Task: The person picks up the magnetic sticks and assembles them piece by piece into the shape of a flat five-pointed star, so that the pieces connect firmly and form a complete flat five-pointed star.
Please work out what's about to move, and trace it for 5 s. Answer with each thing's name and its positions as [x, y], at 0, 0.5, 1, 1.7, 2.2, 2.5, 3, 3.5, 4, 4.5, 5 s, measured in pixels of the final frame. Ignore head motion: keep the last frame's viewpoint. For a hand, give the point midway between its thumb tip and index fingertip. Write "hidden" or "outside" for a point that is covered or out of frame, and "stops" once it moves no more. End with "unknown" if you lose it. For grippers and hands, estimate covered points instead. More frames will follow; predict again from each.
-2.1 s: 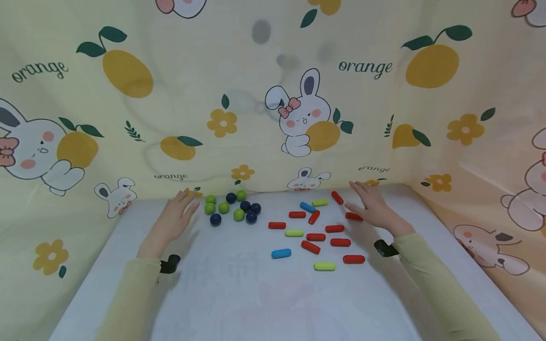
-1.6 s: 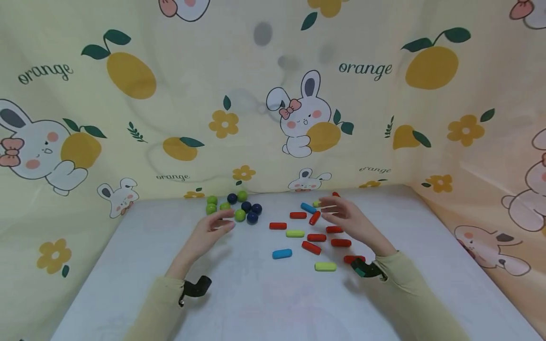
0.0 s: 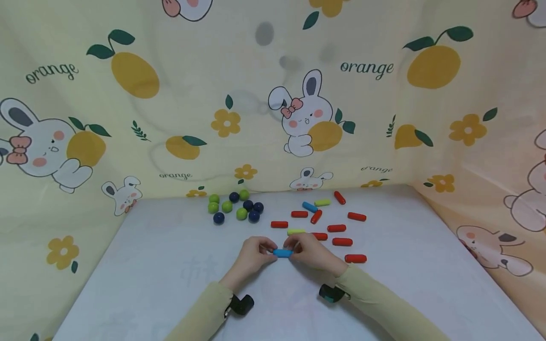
blue magnetic stick: [282, 253] [274, 260] [271, 270] [271, 271] [272, 271] [271, 271] [271, 270] [272, 268] stops
dark blue magnetic ball: [218, 218] [218, 218] [218, 218] [218, 218] [218, 218] [219, 217] [221, 219] [228, 229] [245, 250] [253, 259] [255, 262]
left hand: [282, 252] [274, 260] [271, 270] [243, 227] [226, 213] [227, 214] [228, 218] [235, 227] [252, 246] [261, 255] [263, 257]
right hand: [291, 251] [283, 259] [280, 269] [278, 269] [278, 270] [278, 270] [278, 269] stops

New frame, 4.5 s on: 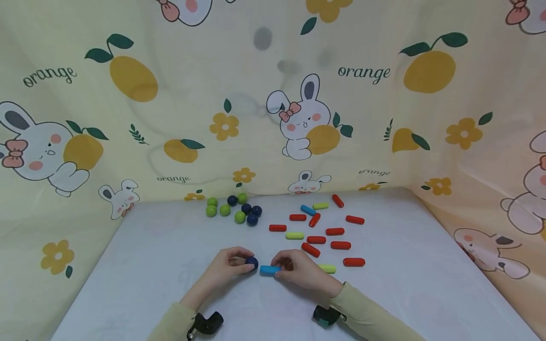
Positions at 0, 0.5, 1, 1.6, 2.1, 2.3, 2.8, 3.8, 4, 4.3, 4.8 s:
yellow-green magnetic stick: [327, 269] [327, 269] [327, 269] [327, 269] [324, 268] [321, 262] [292, 250] [262, 255] [261, 254] [259, 252] [256, 252]
right hand: [277, 269] [277, 269] [287, 264] [320, 263] [325, 268] [323, 262] [295, 250] [265, 256] [265, 254] [261, 251] [257, 249]

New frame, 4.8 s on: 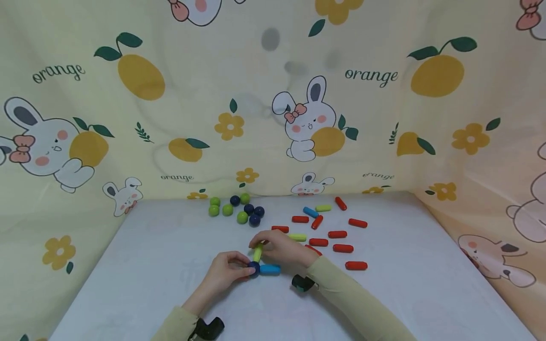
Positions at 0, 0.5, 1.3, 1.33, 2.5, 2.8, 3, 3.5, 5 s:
blue magnetic stick: [270, 269] [271, 268] [273, 265] [273, 265] [272, 265] [273, 265] [276, 255] [277, 250] [275, 249]
dark blue magnetic ball: [253, 268] [254, 268] [259, 271] [259, 271] [267, 272] [267, 272] [270, 271] [275, 265] [276, 266]
left hand: [258, 265] [258, 265] [262, 260] [261, 260] [253, 257] [254, 257] [254, 258] [256, 255] [245, 215]
right hand: [259, 249] [271, 253] [281, 259] [281, 258] [273, 266] [274, 268] [276, 268] [278, 263] [279, 264]

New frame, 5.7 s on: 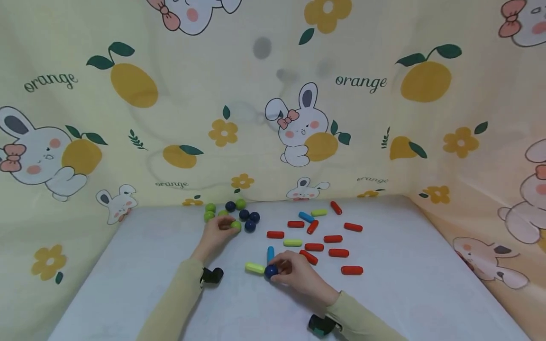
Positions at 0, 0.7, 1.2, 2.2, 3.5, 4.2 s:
blue magnetic stick: [270, 255] [271, 255] [271, 255] [272, 258] [269, 268] [266, 267]
dark blue magnetic ball: [271, 272] [271, 271] [271, 272] [268, 275] [259, 282] [257, 280]
green magnetic ball: [236, 226] [235, 243] [235, 256] [239, 260] [238, 257] [236, 257]
left hand: [242, 224] [240, 240] [240, 253] [245, 257] [243, 253] [241, 253]
right hand: [275, 270] [275, 270] [275, 270] [274, 272] [275, 261] [260, 226]

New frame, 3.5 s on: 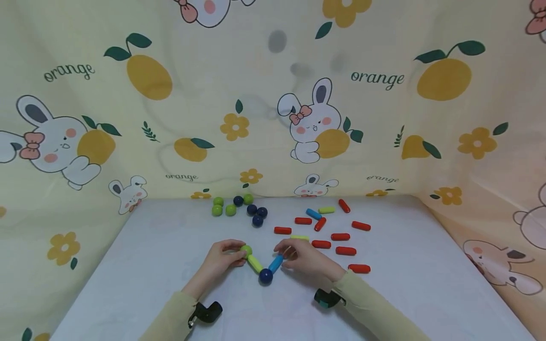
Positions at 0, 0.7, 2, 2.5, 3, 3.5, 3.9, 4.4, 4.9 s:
dark blue magnetic ball: [258, 221] [258, 221] [264, 235] [278, 244] [280, 246] stops
left hand: [251, 248] [249, 247] [250, 246] [249, 247] [246, 249] [244, 254] [264, 260] [270, 267] [270, 269]
right hand: [282, 257] [268, 221] [267, 235] [281, 242] [283, 244] stops

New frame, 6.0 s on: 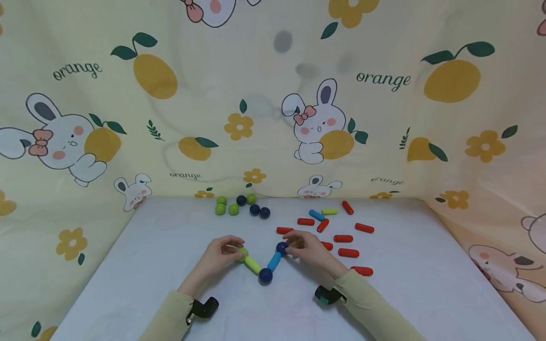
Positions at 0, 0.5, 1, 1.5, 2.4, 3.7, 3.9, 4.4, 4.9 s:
blue magnetic stick: [275, 260] [273, 262] [269, 265] [266, 270] [267, 268] [266, 268] [266, 268] [261, 272] [262, 272]
dark blue magnetic ball: [265, 276] [264, 277] [255, 276] [249, 278] [248, 283] [246, 283] [245, 283] [245, 278] [248, 283]
dark blue magnetic ball: [282, 248] [280, 248] [281, 255] [280, 261] [278, 266] [276, 265] [276, 266] [277, 265] [275, 261]
red magnetic stick: hidden hidden hidden hidden [317, 255] [291, 258] [290, 258] [291, 258] [286, 250]
left hand: [249, 247] [247, 250] [248, 239] [271, 250] [280, 264] [278, 263] [278, 261] [257, 235] [251, 245]
right hand: [290, 243] [286, 245] [287, 252] [287, 260] [324, 256] [295, 256] [298, 255] [291, 273] [288, 265]

